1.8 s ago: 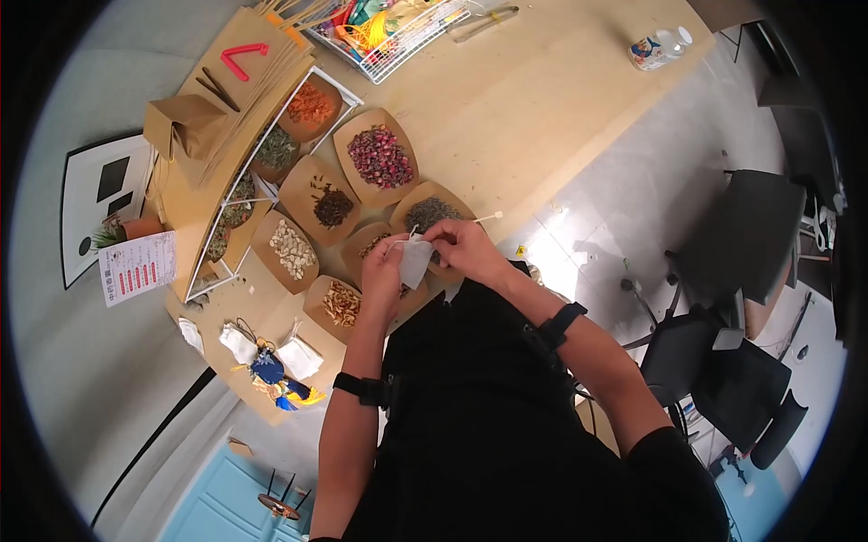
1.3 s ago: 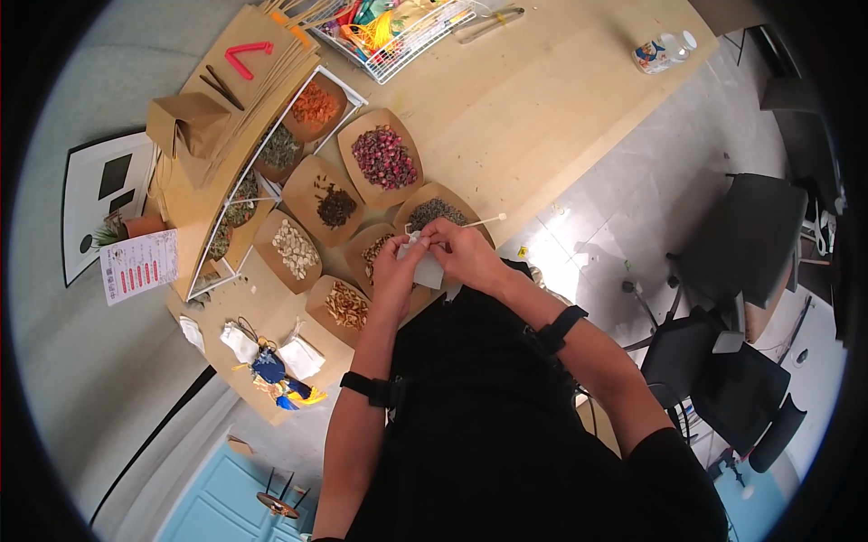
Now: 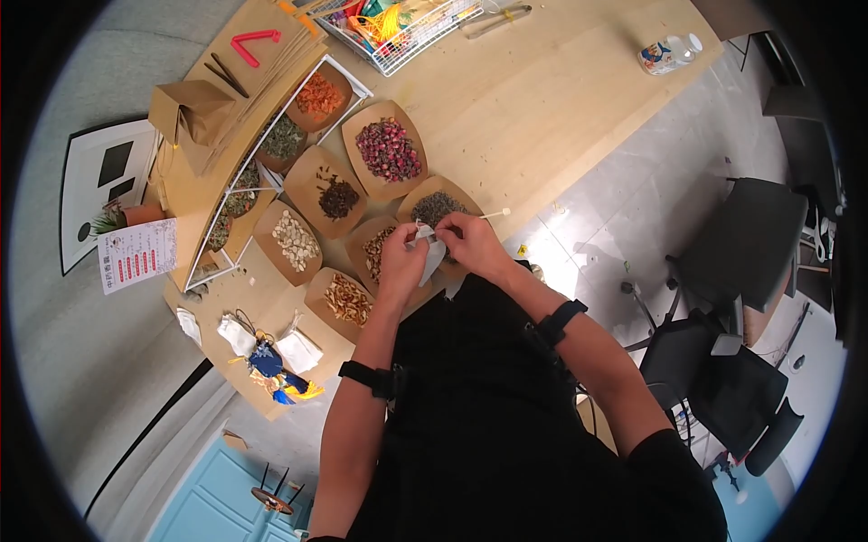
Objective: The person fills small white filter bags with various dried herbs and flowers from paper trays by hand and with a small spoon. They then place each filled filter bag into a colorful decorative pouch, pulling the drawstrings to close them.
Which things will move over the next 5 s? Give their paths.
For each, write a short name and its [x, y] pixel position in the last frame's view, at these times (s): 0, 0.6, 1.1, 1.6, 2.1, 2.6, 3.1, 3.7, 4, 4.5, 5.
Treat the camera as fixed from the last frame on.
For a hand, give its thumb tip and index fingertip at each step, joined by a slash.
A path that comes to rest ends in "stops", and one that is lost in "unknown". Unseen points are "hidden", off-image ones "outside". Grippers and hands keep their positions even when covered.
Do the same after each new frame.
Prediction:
left hand: [424, 237]/[424, 226] [419, 231]/[418, 232] [420, 226]/[419, 230] [427, 244]/[423, 227] [424, 248]/[422, 242] [418, 239]/[421, 240] [420, 235]/[419, 231] [423, 235]/[414, 233] [419, 236]/[410, 235] [415, 231]/[408, 235] [422, 237]/[427, 239]
right hand: [441, 233]/[441, 231] [438, 240]/[439, 237] [430, 239]/[436, 233] [436, 238]/[437, 238] [435, 240]/[432, 245] [435, 243]/[434, 248] [436, 246]/[436, 249] [439, 233]/[444, 243] [436, 229]/[442, 244] [438, 238]/[437, 245] [445, 246]/[444, 253]

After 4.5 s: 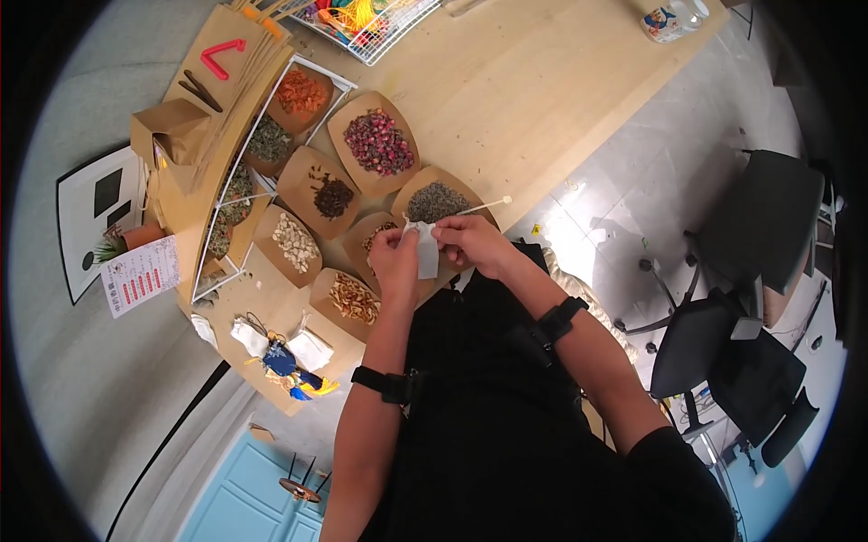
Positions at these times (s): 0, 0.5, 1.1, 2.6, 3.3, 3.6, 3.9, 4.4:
small white filter bag: [426, 251] [431, 260] [431, 259] [421, 254] [409, 264] [410, 264] [408, 253] [406, 253]
left hand: [411, 227]/[405, 231] [418, 233]/[425, 233] [422, 235]/[422, 238] [408, 249]/[417, 247] [387, 261]/[392, 253] [388, 261]/[394, 253] [384, 255]/[389, 247] [381, 254]/[380, 246]
right hand: [434, 233]/[434, 240] [443, 240]/[444, 248] [435, 234]/[438, 236] [439, 254]/[438, 245] [438, 253]/[437, 249] [435, 252]/[430, 248] [435, 241]/[430, 238] [431, 240]/[427, 236]

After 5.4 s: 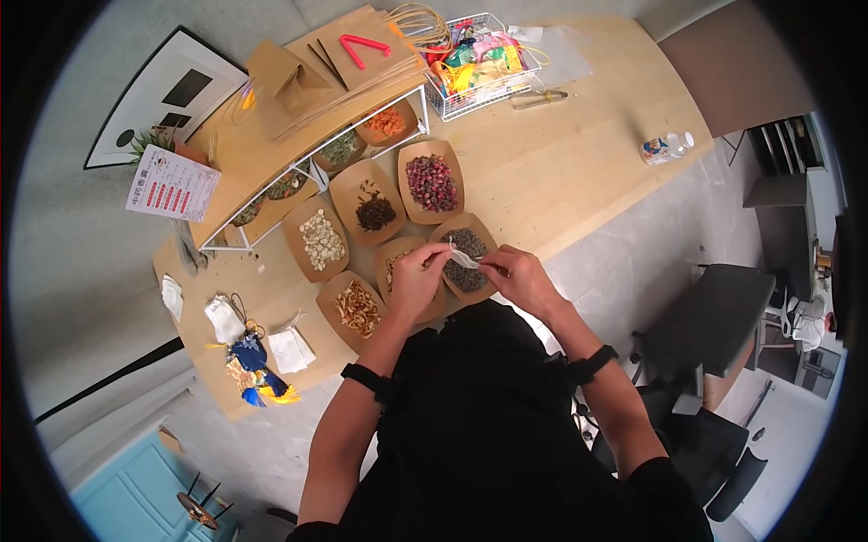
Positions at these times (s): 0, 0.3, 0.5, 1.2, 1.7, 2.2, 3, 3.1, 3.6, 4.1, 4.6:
left hand: [449, 253]/[450, 245] [453, 257]/[454, 252] [455, 256]/[441, 251] [455, 254]/[451, 259] [457, 258]/[451, 266] [453, 257]/[448, 266] [457, 258]/[450, 265] [455, 258]/[451, 266] [456, 261]/[450, 267] [466, 267]/[461, 273] [466, 270]/[454, 273]
right hand: [485, 270]/[485, 265] [484, 269]/[484, 266] [484, 263]/[486, 260] [481, 264]/[482, 259] [478, 262]/[485, 262] [477, 258]/[483, 258] [490, 285]/[477, 264] [490, 288]/[476, 267] [495, 289]/[481, 267] [482, 278]/[494, 277] [489, 276]/[497, 276]

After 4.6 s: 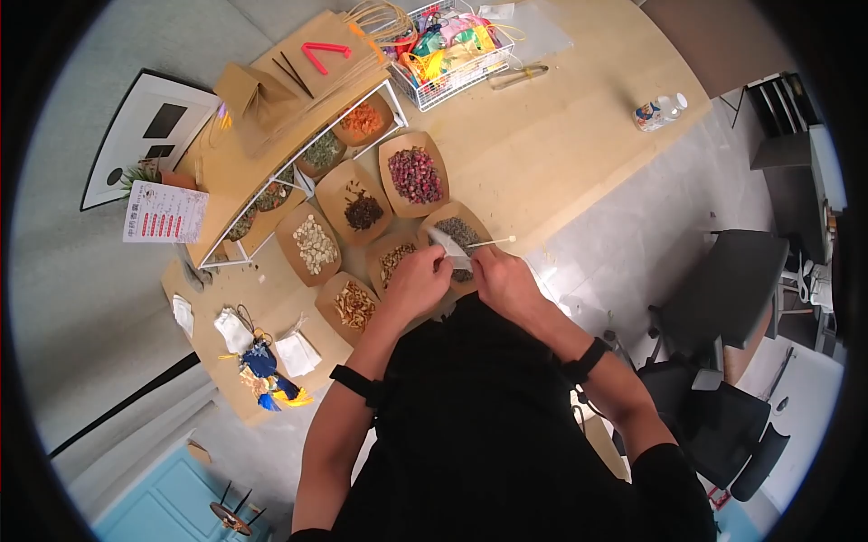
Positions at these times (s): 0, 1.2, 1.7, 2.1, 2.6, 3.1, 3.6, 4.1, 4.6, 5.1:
small white filter bag: [452, 251] [449, 248] [450, 253] [446, 262] [455, 265] [450, 264] [451, 288] [440, 320] [448, 337] [450, 346]
left hand: [450, 261]/[440, 265] [451, 261]/[443, 266] [443, 262]/[441, 265] [446, 274]/[438, 278] [444, 283]/[432, 287] [454, 304]/[456, 286] [440, 312]/[430, 307] [453, 364]/[435, 284] [464, 357]/[460, 315] [462, 372]/[461, 332]
right hand: [473, 265]/[482, 265] [472, 258]/[471, 256] [476, 270]/[478, 264] [481, 295]/[470, 280] [481, 294]/[486, 289] [487, 304]/[478, 297] [483, 306]/[490, 308] [466, 343]/[473, 338] [472, 361]/[470, 338] [469, 371]/[462, 350]

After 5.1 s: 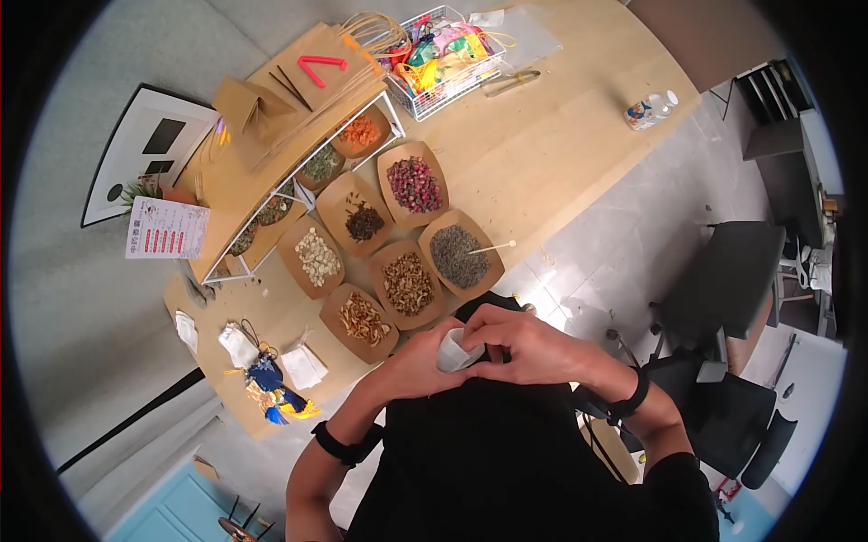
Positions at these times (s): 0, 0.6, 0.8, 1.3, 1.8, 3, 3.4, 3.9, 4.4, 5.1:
small white filter bag: [458, 351] [448, 338] [451, 332] [456, 285] [463, 275] [463, 277] [455, 280] [453, 290] [455, 367] [425, 280]
left hand: [471, 376]/[468, 336] [458, 364]/[454, 330] [458, 361]/[457, 324] [466, 303]/[460, 299] [474, 289]/[465, 294] [472, 287]/[464, 298] [464, 288]/[457, 299] [463, 300]/[458, 301] [468, 402]/[464, 349] [401, 298]/[392, 245]
right hand: [478, 374]/[471, 354] [472, 355]/[459, 337] [470, 337]/[460, 325] [531, 275]/[523, 271] [547, 291]/[542, 288] [546, 297]/[545, 291] [548, 295]/[547, 290] [554, 283]/[552, 278] [554, 316]/[538, 296] [449, 264]/[441, 253]

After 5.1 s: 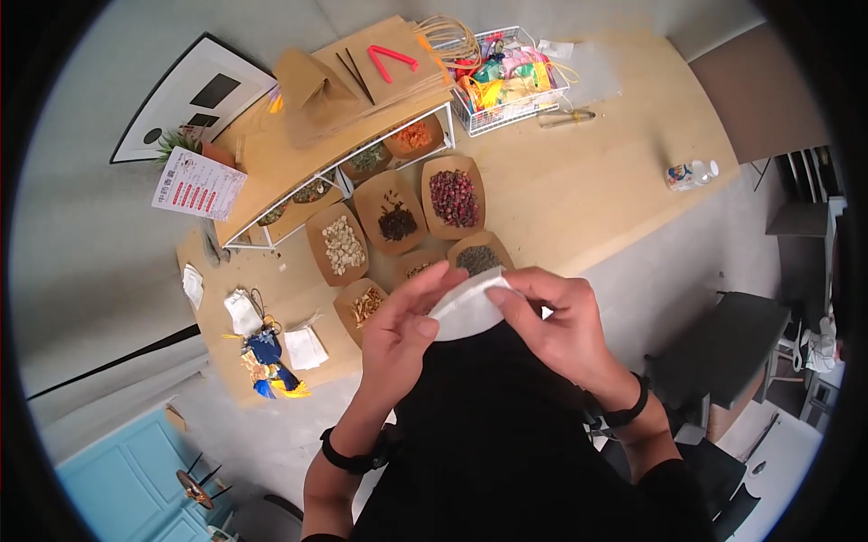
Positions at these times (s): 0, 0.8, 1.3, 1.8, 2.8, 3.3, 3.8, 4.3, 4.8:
small white filter bag: [468, 306] [397, 318] [298, 389] [294, 368] [301, 337] [301, 339] [295, 347] [281, 337] [303, 348]
left hand: [441, 319]/[442, 265] [346, 311]/[379, 310] [288, 373]/[294, 372] [286, 369]/[289, 368] [318, 338]/[291, 320] [300, 341]/[283, 346] [292, 347]/[286, 348] [286, 347]/[277, 340] [322, 341]/[298, 329]
right hand: [494, 298]/[488, 285] [426, 292]/[427, 304] [324, 386]/[336, 381] [426, 360]/[431, 342] [494, 405]/[501, 393] [509, 369]/[514, 357] [529, 357]/[532, 347] [533, 371]/[537, 361] [555, 363]/[557, 356]

